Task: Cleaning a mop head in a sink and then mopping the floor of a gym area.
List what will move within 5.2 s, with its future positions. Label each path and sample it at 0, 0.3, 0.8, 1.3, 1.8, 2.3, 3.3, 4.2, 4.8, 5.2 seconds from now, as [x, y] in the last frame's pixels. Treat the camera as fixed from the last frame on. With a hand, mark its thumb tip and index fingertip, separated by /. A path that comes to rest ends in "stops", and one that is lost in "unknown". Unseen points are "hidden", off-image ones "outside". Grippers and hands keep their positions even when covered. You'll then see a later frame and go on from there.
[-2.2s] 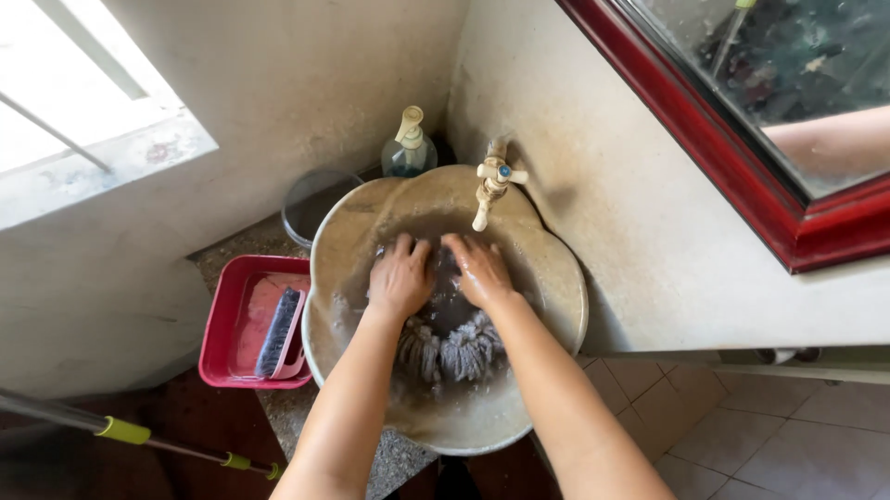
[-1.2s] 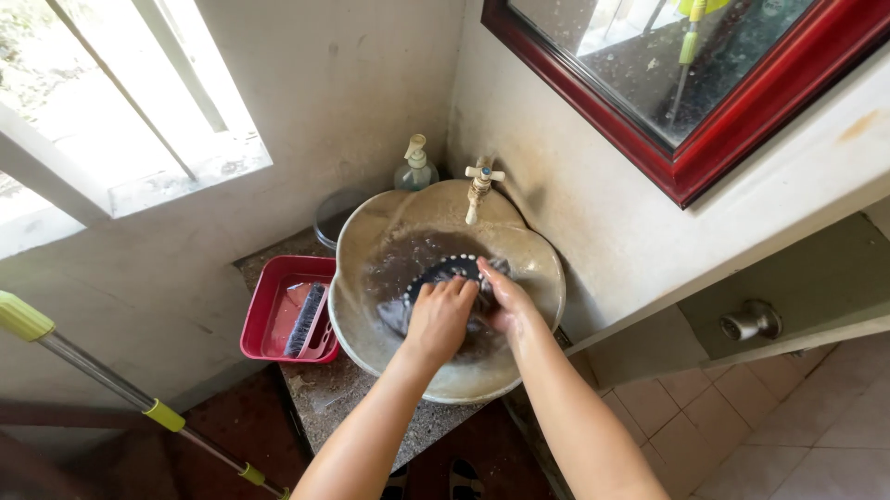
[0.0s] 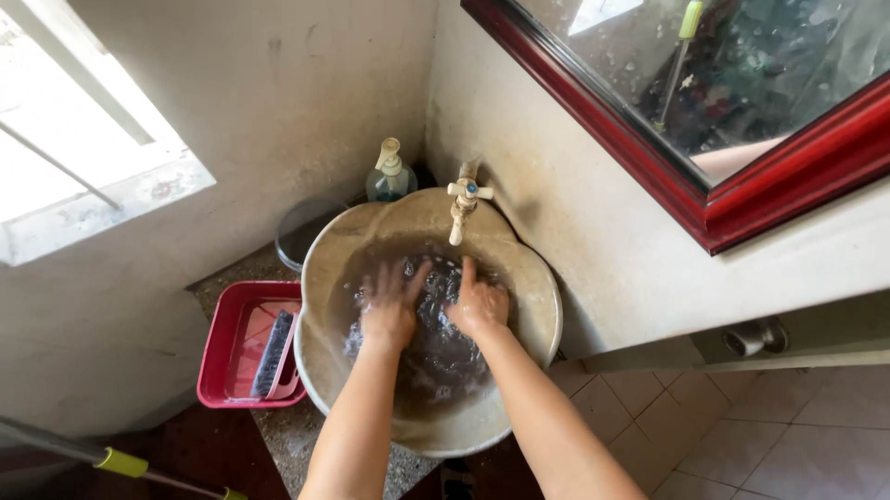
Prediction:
grey string mop head with black ring: [437, 308] [434, 306] [444, 335] [446, 329] [431, 321] [428, 311] [447, 341] [447, 341] [429, 331] [437, 323]
left hand: [405, 304]/[429, 263] [412, 300]/[404, 266] [423, 281]/[420, 285] [428, 274]/[433, 277] [423, 327]/[427, 286] [415, 312]/[413, 314] [439, 367]/[429, 316] [383, 277]/[396, 273] [398, 320]/[400, 293] [425, 310]/[411, 271]
right hand: [456, 308]/[469, 269] [442, 304]/[457, 279] [416, 295]/[435, 297] [443, 277]/[446, 299] [423, 349]/[427, 300] [442, 342]/[446, 311] [489, 322]/[477, 327] [448, 312]/[471, 321] [447, 331]/[458, 292] [443, 275]/[461, 285]

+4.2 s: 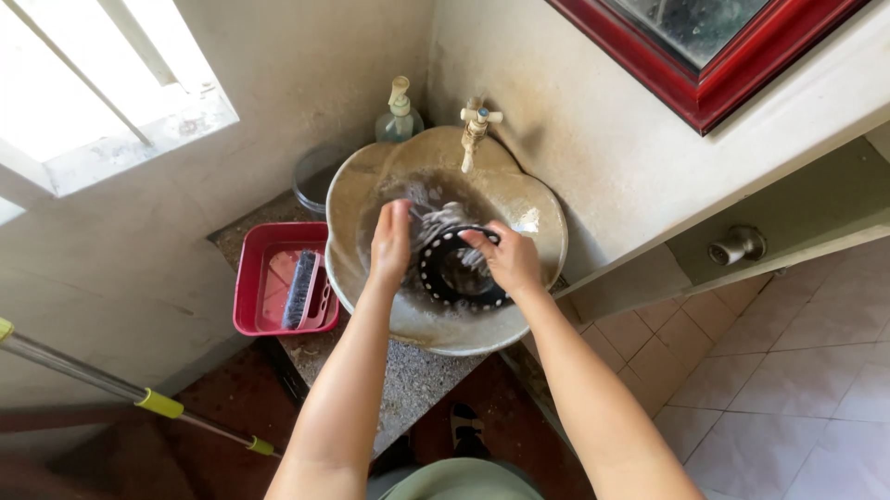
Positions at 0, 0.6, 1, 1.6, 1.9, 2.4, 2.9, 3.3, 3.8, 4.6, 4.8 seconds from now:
grey string mop head with black ring: [462, 264] [440, 266] [451, 249] [474, 246] [481, 251] [482, 220] [466, 246] [476, 241] [459, 218] [436, 221] [405, 235]
left hand: [398, 208]/[408, 208] [412, 256]/[410, 232] [439, 239]/[423, 204] [476, 169]/[453, 195] [480, 171]/[467, 198] [470, 203]/[431, 183] [454, 206]/[426, 213] [485, 233]/[428, 204] [426, 209]/[427, 231] [408, 219]/[414, 235] [386, 233]/[390, 247]
right hand: [462, 235]/[482, 246] [457, 264]/[464, 229] [457, 198]/[471, 213] [468, 159]/[462, 187] [494, 160]/[479, 195] [524, 148]/[504, 180] [463, 210]/[480, 226] [477, 199]/[487, 209] [517, 184]/[457, 221] [475, 189]/[464, 223] [439, 200]/[424, 233]

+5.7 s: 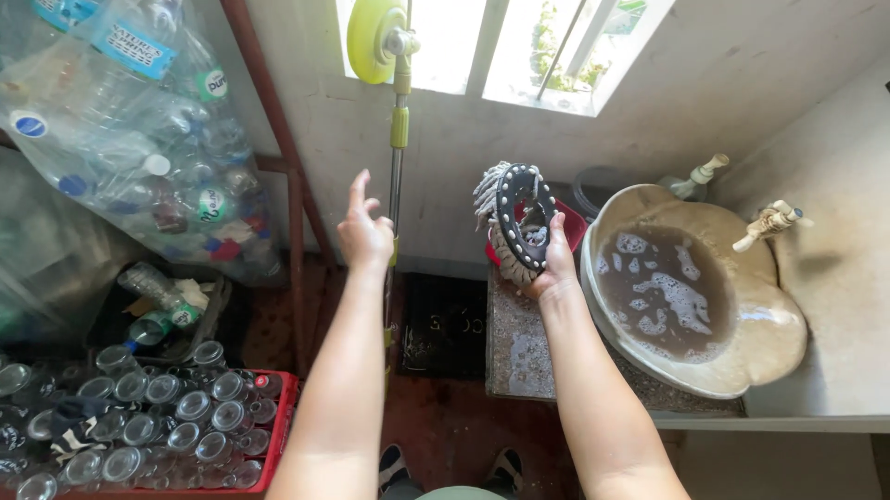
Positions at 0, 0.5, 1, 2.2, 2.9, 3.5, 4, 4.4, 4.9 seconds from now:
grey string mop head with black ring: [517, 219] [493, 221] [487, 222] [426, 262] [378, 267] [385, 292] [357, 311] [347, 311] [339, 311]
left hand: [394, 217]/[376, 192] [457, 235]/[454, 221] [424, 213]/[419, 219] [385, 248]/[374, 239] [358, 238]/[366, 229] [365, 291]/[374, 275] [331, 299]/[343, 285] [314, 299]/[331, 282] [309, 301]/[323, 285]
right hand: [564, 207]/[521, 217] [541, 212]/[511, 224] [533, 217]/[502, 229] [476, 219]/[458, 234] [429, 312]/[421, 303] [398, 281]/[401, 271] [437, 251]/[446, 249] [389, 305]/[395, 305] [353, 337]/[363, 325]

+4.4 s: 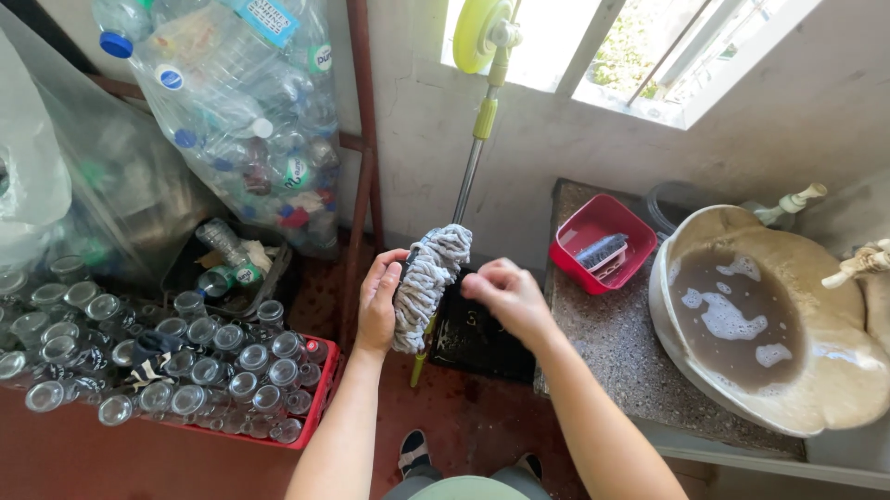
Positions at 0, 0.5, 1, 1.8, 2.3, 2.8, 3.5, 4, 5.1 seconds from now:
grey string mop head with black ring: [428, 285] [421, 283] [419, 285] [464, 247] [480, 245] [470, 256] [437, 286] [343, 348] outside
metal mop handle with lime green disc: [467, 187] [467, 187] [467, 187] [467, 187] [467, 187] [467, 187] [465, 174] [413, 217] outside
left hand: [401, 269]/[416, 255] [396, 269]/[409, 257] [395, 271]/[407, 257] [444, 240]/[444, 232] [452, 237]/[453, 231] [449, 238]/[449, 232] [416, 257]/[415, 250] [368, 384]/[368, 349] outside
right hand: [467, 285]/[471, 286] [432, 309]/[439, 300] [457, 280]/[460, 281] [466, 253]/[463, 249] [485, 240]/[488, 236] [527, 186]/[528, 195] [481, 122]/[496, 111] [407, 138]/[403, 158] outside

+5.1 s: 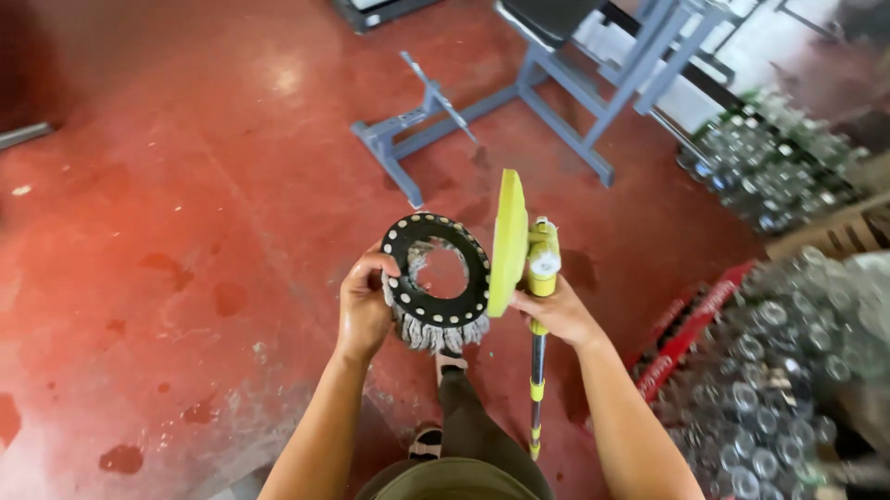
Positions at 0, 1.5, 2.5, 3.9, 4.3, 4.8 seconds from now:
grey string mop head with black ring: [438, 278] [215, 100] outside outside outside outside
metal mop handle with lime green disc: [540, 312] [288, 90] outside outside outside outside
left hand: [414, 276]/[404, 278] [168, 79]/[132, 85] outside outside outside outside
right hand: [501, 299]/[515, 295] [245, 81]/[254, 74] outside outside outside outside

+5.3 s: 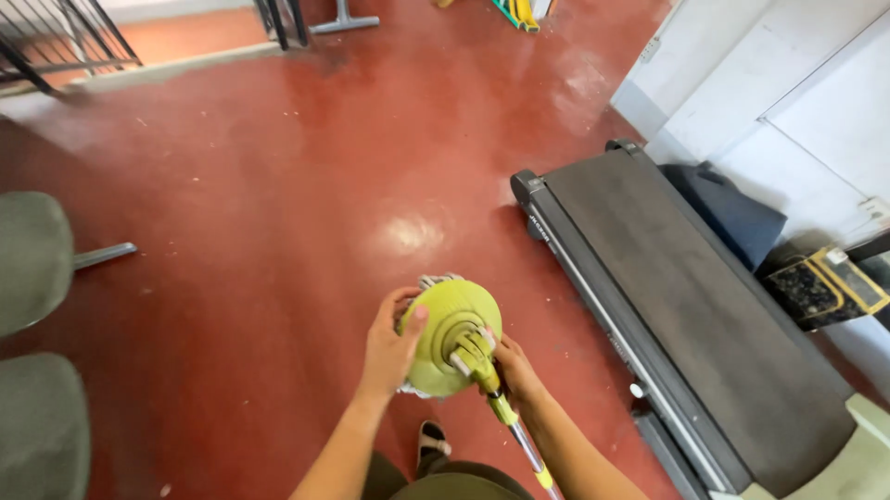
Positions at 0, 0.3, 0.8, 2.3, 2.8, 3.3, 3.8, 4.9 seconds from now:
grey string mop head with black ring: [424, 292] [435, 184] [435, 147] outside outside outside outside outside
metal mop handle with lime green disc: [489, 382] [483, 278] [480, 173] outside outside outside outside outside
left hand: [426, 315]/[418, 294] [421, 217]/[393, 214] [444, 110]/[429, 132] outside outside outside outside outside
right hand: [489, 338]/[472, 342] [480, 228]/[475, 243] [489, 139]/[483, 160] outside outside outside outside outside

